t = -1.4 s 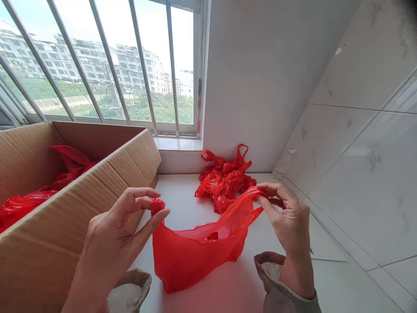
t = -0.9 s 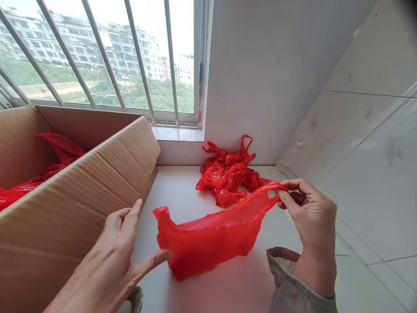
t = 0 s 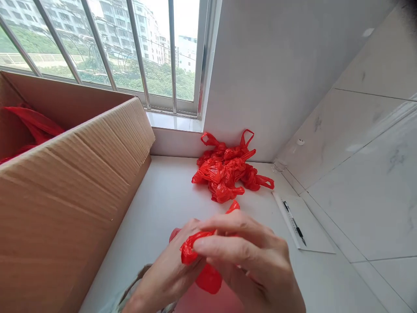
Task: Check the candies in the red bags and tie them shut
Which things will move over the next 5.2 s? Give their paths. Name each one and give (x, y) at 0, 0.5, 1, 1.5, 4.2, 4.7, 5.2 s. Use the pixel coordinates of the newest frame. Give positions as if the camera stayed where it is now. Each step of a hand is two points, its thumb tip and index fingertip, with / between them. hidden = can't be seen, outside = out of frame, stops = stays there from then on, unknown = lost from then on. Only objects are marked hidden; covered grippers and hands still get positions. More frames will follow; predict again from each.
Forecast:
red plastic bag of candies: (207, 265) (191, 271) (202, 248) (217, 241) hidden hidden hidden
right hand: (212, 249)/(194, 250) (212, 263)/(203, 278) (200, 244)/(189, 212) (212, 209)/(213, 215) unknown

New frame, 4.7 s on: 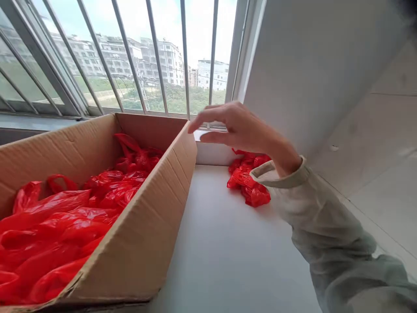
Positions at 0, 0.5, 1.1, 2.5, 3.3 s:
red plastic bag of candies: (255, 193) (257, 188) (251, 202) (246, 203) (253, 199)
right hand: (201, 141)/(195, 141) (257, 199)/(256, 194) (261, 203)/(254, 203) (282, 199)/(279, 194) (304, 181)/(304, 184)

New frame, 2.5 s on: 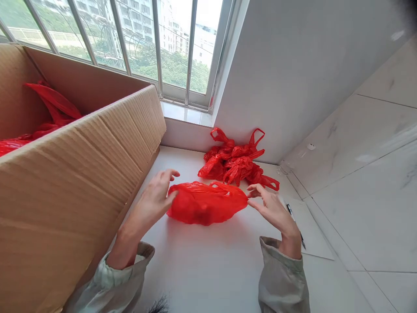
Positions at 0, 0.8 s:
left hand: (175, 189)/(182, 179) (181, 170)/(177, 170)
right hand: (249, 198)/(247, 192) (274, 183)/(273, 185)

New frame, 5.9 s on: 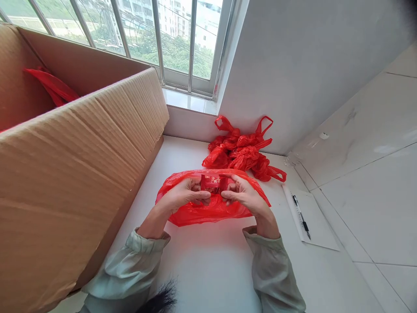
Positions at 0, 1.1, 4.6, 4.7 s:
red wrapped candies: (212, 184) (213, 193) (207, 199) (207, 199)
right hand: (222, 193)/(219, 178) (222, 186)/(224, 192) (216, 186)/(215, 189) (216, 189)/(214, 193)

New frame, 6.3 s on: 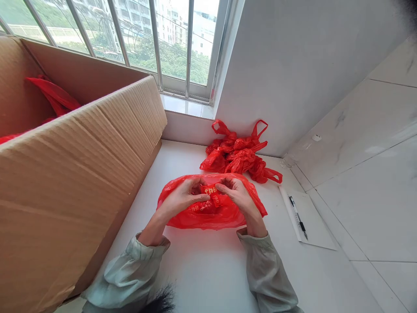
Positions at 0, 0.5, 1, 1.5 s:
right hand: (215, 184)/(218, 187) (214, 183)/(216, 188) (216, 189)/(215, 192) (219, 196)/(218, 198)

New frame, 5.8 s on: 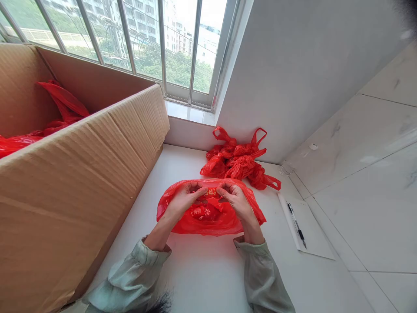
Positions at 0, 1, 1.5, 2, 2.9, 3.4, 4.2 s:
red plastic bag of candies: (210, 213) (212, 214) (212, 212) (212, 208) (240, 250) (222, 237) (233, 246)
left hand: (213, 190)/(207, 193) (212, 204)/(208, 201) (189, 199)/(189, 208) (165, 201)/(170, 210) (180, 180)/(174, 186) (194, 237)/(204, 183) unknown
right hand: (217, 187)/(219, 193) (216, 190)/(219, 196) (224, 200)/(219, 202) (265, 209)/(258, 210) (324, 198)/(323, 199) (277, 191)/(277, 188) (245, 220)/(244, 222)

